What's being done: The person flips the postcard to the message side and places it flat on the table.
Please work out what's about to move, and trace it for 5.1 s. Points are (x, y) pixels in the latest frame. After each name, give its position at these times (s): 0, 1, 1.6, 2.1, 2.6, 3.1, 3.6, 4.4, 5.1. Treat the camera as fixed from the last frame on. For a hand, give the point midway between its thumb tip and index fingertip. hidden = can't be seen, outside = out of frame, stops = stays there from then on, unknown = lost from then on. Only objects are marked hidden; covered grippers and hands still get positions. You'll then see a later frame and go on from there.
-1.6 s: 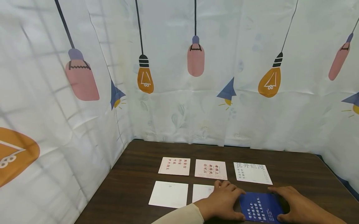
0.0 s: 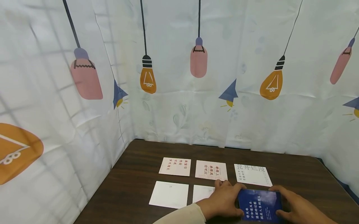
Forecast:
blue postcard with white back: (260, 206) (261, 199) (262, 196) (263, 198) (262, 200) (261, 202) (260, 203) (260, 207) (260, 208)
left hand: (242, 204) (236, 199) (236, 197) (235, 197) (237, 197) (239, 202) (239, 205) (240, 211) (240, 212)
right hand: (269, 204) (276, 205) (275, 204) (278, 204) (277, 204) (276, 207) (275, 212) (275, 217) (275, 218)

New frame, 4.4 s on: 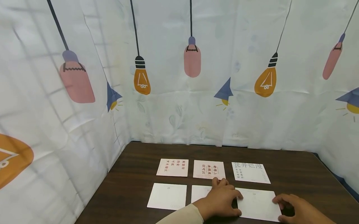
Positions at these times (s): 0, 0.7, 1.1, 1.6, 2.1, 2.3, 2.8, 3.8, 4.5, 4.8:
blue postcard with white back: (259, 205) (257, 205) (251, 211) stops
left hand: (239, 209) (239, 210) (236, 205) (229, 198) (221, 192) (217, 190) (209, 186) (191, 178) (180, 175) (175, 172)
right hand: (274, 214) (273, 215) (272, 209) (260, 199) (250, 191) (247, 188) (240, 183) (224, 176) (213, 172) (209, 170)

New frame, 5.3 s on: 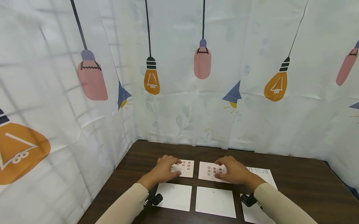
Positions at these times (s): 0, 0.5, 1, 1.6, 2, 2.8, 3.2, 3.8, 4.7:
left hand: (175, 170) (171, 168) (167, 167) (163, 166) (161, 166) (160, 166) (161, 166) (160, 165) (159, 162)
right hand: (210, 172) (205, 170) (201, 171) (195, 170) (192, 168) (187, 169) (186, 169) (186, 167) (188, 166)

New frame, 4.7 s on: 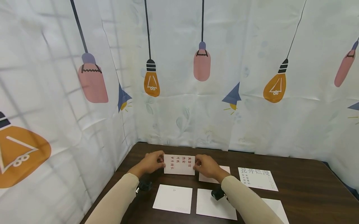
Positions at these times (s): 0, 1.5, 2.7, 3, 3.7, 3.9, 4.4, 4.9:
left hand: (159, 164) (158, 167) (161, 172) (161, 173) (163, 170) (167, 169) (173, 169) (180, 169)
right hand: (189, 168) (189, 167) (187, 176) (187, 177) (189, 173) (191, 171) (194, 171) (199, 171)

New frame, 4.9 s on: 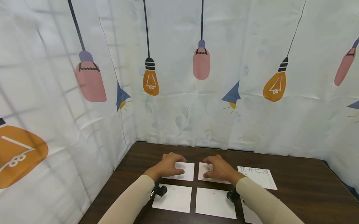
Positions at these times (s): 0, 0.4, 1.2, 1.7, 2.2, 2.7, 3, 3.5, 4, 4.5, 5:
pink postcard with three lines of red text: (206, 170) (206, 170) (206, 170) (217, 171) (216, 171) (216, 172) (216, 172) (216, 171) stops
left hand: (179, 168) (184, 168) (195, 171) (197, 171) (197, 171) (197, 172) (198, 172) (198, 170) (197, 170) (197, 169) (197, 166)
right hand: (198, 171) (203, 170) (213, 172) (219, 172) (221, 173) (220, 173) (220, 173) (220, 173) (220, 173) (221, 170) (223, 170)

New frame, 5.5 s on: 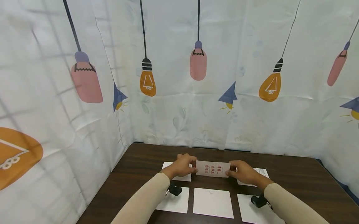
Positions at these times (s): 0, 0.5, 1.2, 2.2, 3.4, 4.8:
pink postcard with three lines of red text: (213, 169) (213, 167) (214, 169) (213, 172) (212, 175) (218, 176)
left hand: (192, 172) (191, 170) (192, 170) (195, 174) (194, 176) (213, 177)
right hand: (221, 174) (221, 173) (223, 172) (222, 177) (222, 180) (240, 178)

